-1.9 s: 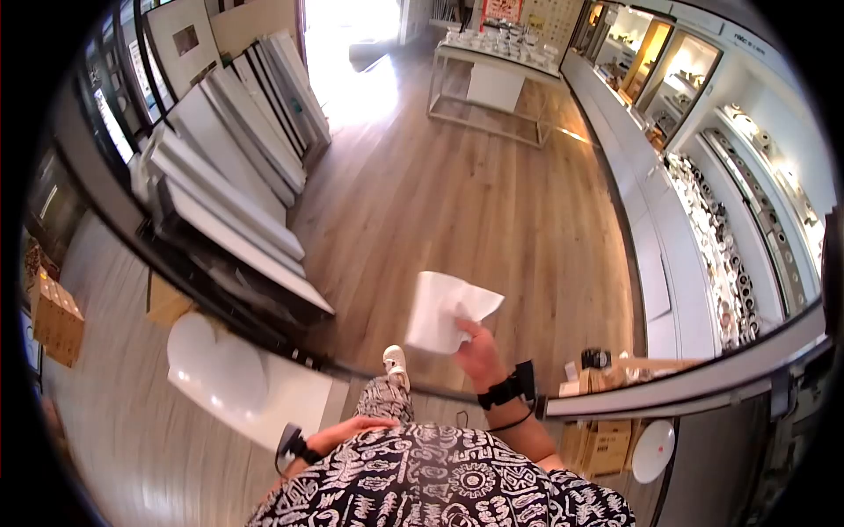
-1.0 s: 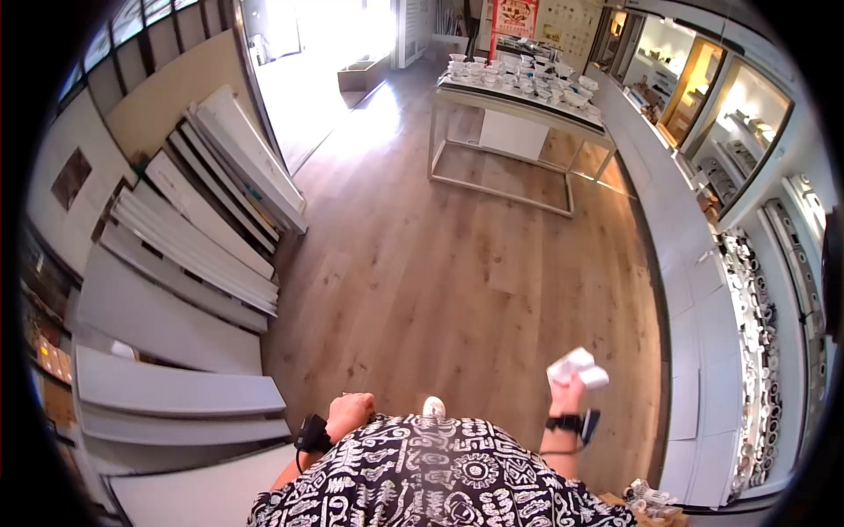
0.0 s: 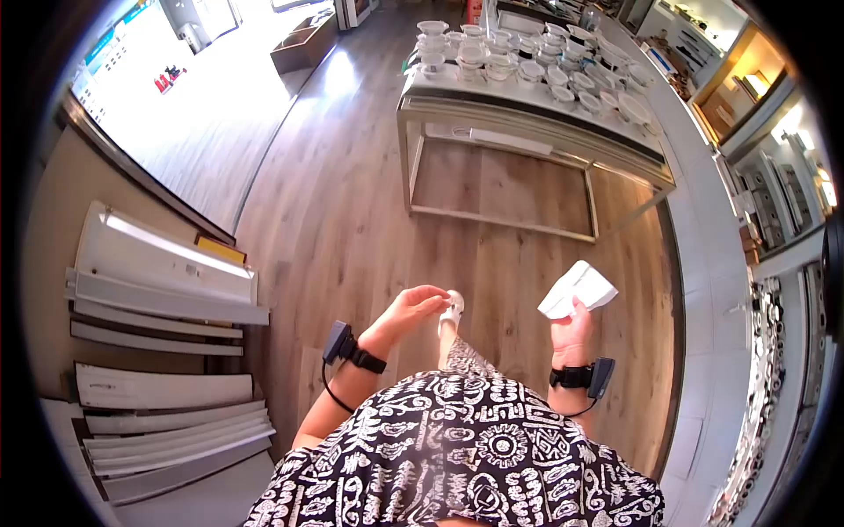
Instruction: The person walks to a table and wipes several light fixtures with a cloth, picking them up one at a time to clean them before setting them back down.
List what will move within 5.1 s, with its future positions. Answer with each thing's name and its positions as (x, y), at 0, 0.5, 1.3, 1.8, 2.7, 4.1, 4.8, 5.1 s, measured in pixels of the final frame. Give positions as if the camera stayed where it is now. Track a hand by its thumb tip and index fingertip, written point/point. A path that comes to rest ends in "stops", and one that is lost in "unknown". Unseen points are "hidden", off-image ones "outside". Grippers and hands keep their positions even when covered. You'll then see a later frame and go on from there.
white wiping cloth: (578, 290) (539, 74) (474, 39) (476, 28) (477, 28) (501, 29) (443, 18) (438, 31)
left hand: (440, 297)/(449, 295) (437, 103)/(438, 102) (473, 59)/(459, 36) (474, 46)/(453, 27) (472, 49)/(451, 25) (440, 61)/(422, 42) (440, 66)/(425, 48) (436, 44)/(426, 34)
right hand: (577, 292)/(579, 278) (541, 75)/(541, 74) (464, 52)/(461, 41) (470, 38)/(473, 30) (466, 38)/(463, 29) (501, 30)/(496, 41) (447, 32)/(442, 19) (430, 43)/(428, 36)

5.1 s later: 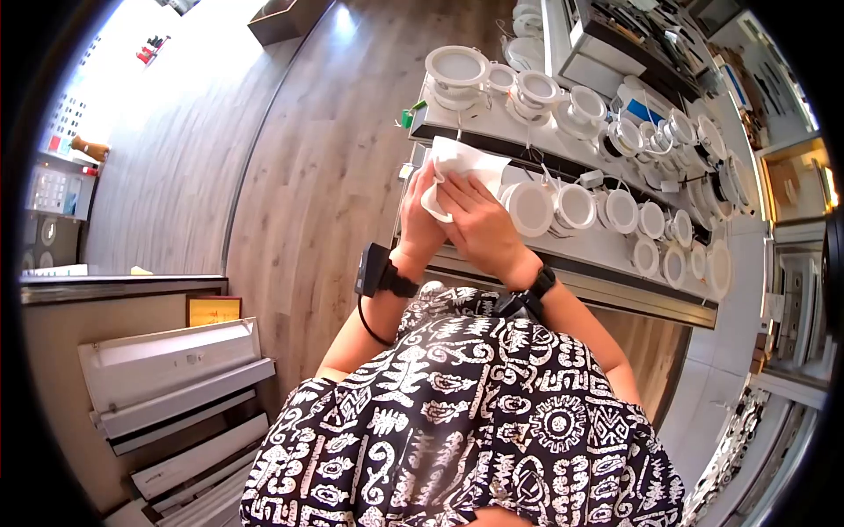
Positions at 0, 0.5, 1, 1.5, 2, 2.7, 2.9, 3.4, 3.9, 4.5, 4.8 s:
white wiping cloth: (466, 170) (467, 165) (469, 168) (621, 153) (630, 194) (590, 195) (597, 198) (627, 202) (631, 210) (635, 217) (627, 219)
white round downlight with short wire: (575, 204) (575, 204) (575, 204) (575, 204) (575, 204) (570, 216) (579, 207) (589, 217) (588, 220) (592, 216) (587, 221)
left hand: (458, 194)/(438, 159) (459, 188)/(430, 147) (464, 189)/(429, 150) (465, 200)/(430, 162) (467, 200)/(430, 160) (523, 238)/(530, 192) (533, 239)/(541, 198) (574, 245)/(580, 187) (603, 254)/(599, 193) stops
right hand: (443, 221)/(440, 188) (449, 201)/(445, 173) (457, 198)/(458, 184) (657, 177)/(640, 161) (663, 216)/(649, 197) (577, 234)/(568, 208) (584, 237)/(576, 211) (607, 252)/(605, 218) (601, 263)/(599, 230) (609, 254)/(618, 227) (607, 251)/(614, 224)

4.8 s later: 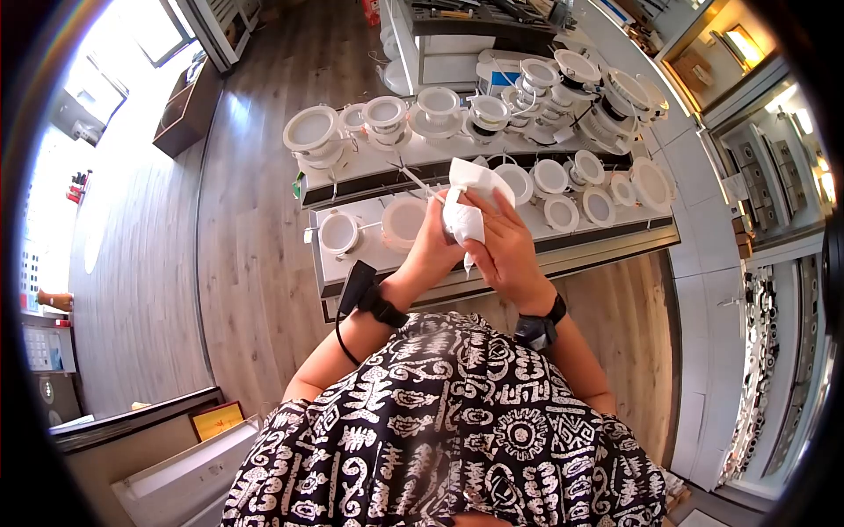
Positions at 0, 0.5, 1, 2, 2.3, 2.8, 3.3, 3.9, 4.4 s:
white wiping cloth: (472, 199) (548, 192) (481, 203) (472, 181) (453, 199) (460, 194) (480, 204) (495, 243) (479, 260)
white round downlight with short wire: (458, 216) (459, 207) (455, 199) (390, 175) (375, 198) (379, 198) (412, 196) (484, 184) (458, 207)
left hand: (479, 242)/(455, 190) (478, 236)/(450, 187) (471, 230)/(448, 185) (416, 200)/(383, 180) (398, 221)/(367, 200) (401, 221)/(372, 197) (431, 222)/(411, 197) (466, 238)/(457, 206) (456, 298)/(465, 282)
right hand: (465, 240)/(461, 212) (536, 218)/(524, 216) (466, 235)/(464, 215) (469, 219)/(469, 202) (449, 231)/(439, 211) (448, 232)/(446, 210) (489, 228)/(485, 206) (492, 221)/(493, 204) (472, 242)/(479, 209)

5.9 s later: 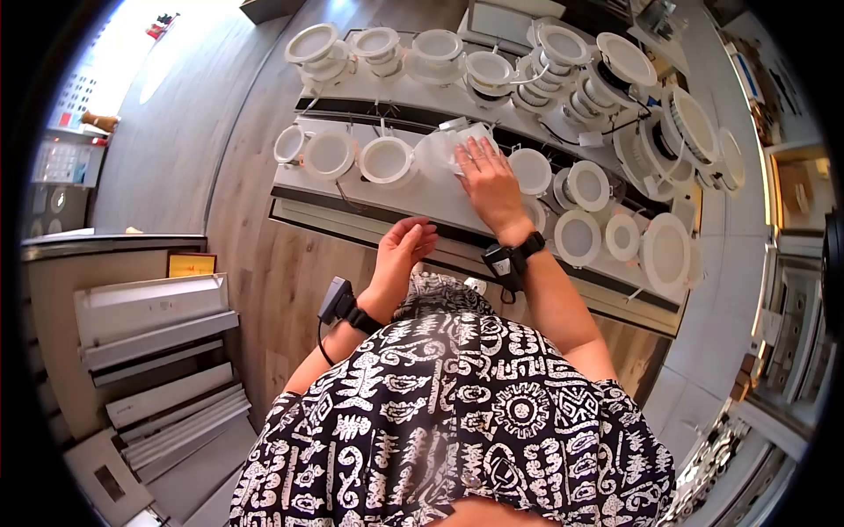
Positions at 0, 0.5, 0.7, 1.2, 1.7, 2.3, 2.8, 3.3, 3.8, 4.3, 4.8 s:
white wiping cloth: (452, 152) (454, 162) (458, 171) (443, 175) (435, 187) (509, 140) (478, 160) (476, 149) (481, 148) (475, 151) (487, 178)
white round downlight with cable and driver box: (467, 155) (465, 163) (457, 171) (449, 169) (438, 159) (425, 148) (403, 145) (412, 146) (424, 153) (424, 156) (427, 160)
left hand: (418, 226)/(427, 220) (437, 175)/(460, 166) (450, 169)/(475, 160) (442, 178)/(468, 171) (446, 175)/(468, 164) (404, 150)/(429, 139) (381, 149)/(403, 134) (390, 149)/(412, 135) (399, 153)/(424, 142) (399, 157)/(424, 147) (404, 159)/(429, 150)
right hand: (463, 176)/(460, 148) (487, 187)/(475, 156) (476, 198)/(465, 166) (457, 189)/(466, 154) (444, 193)/(457, 158) (518, 148)/(522, 136) (452, 185)/(447, 163) (456, 183)/(459, 151) (456, 186)/(459, 156) (452, 189)/(468, 159) (504, 186)/(495, 167)

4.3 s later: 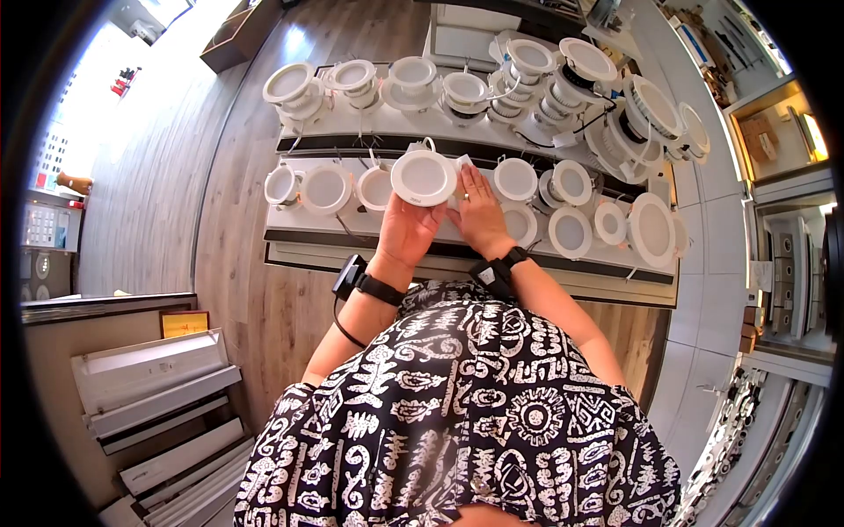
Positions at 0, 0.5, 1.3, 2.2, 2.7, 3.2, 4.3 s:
white wiping cloth: (464, 167) (483, 190) (485, 190) (500, 182) (499, 177) (489, 208) (550, 166)
white round downlight with cable and driver box: (423, 178) (427, 181) (456, 182) stops
white flat-faced downlight with spring clips: (514, 179) (514, 179) (514, 179) (514, 179) (516, 180) (498, 193) (425, 191)
left hand: (398, 182)/(420, 169) (403, 183)/(424, 172) (436, 195)/(440, 186) (457, 222)/(462, 221) (463, 221)/(470, 223) (467, 194)/(487, 178) (396, 196)/(421, 175)
right hand: (448, 207)/(459, 177) (500, 195)/(489, 179) (480, 182)/(483, 181) (497, 202)/(503, 176) (494, 193)/(504, 160) (486, 221)/(487, 179) (551, 170)/(550, 155)

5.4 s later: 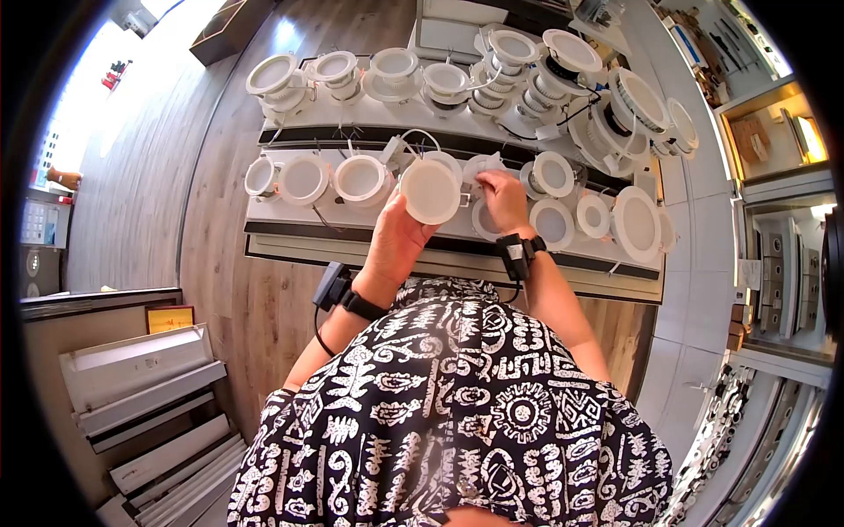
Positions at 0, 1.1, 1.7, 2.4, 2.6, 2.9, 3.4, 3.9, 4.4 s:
white wiping cloth: (484, 169) (504, 200) (504, 198) (509, 208) (517, 207) (513, 207) (612, 166) (558, 167) (562, 161)
white flat-faced downlight with spring clips: (430, 191) (452, 203) (460, 210) (492, 218) (496, 217) stops
left hand: (397, 190)/(424, 177) (422, 197)/(445, 190) (430, 202)/(452, 194) (470, 212)/(488, 211) (475, 221)/(487, 217) (470, 224)/(475, 214) (462, 225)/(468, 214) (450, 227)/(461, 218) (452, 226)/(465, 219)
right hand: (484, 182)/(480, 176) (483, 237)/(483, 218) (491, 227)/(491, 214) (502, 242)/(496, 225) (509, 240)/(502, 224) (504, 243)/(498, 228) (617, 188)/(612, 186) (538, 178)/(552, 154) (542, 181)/(546, 162)

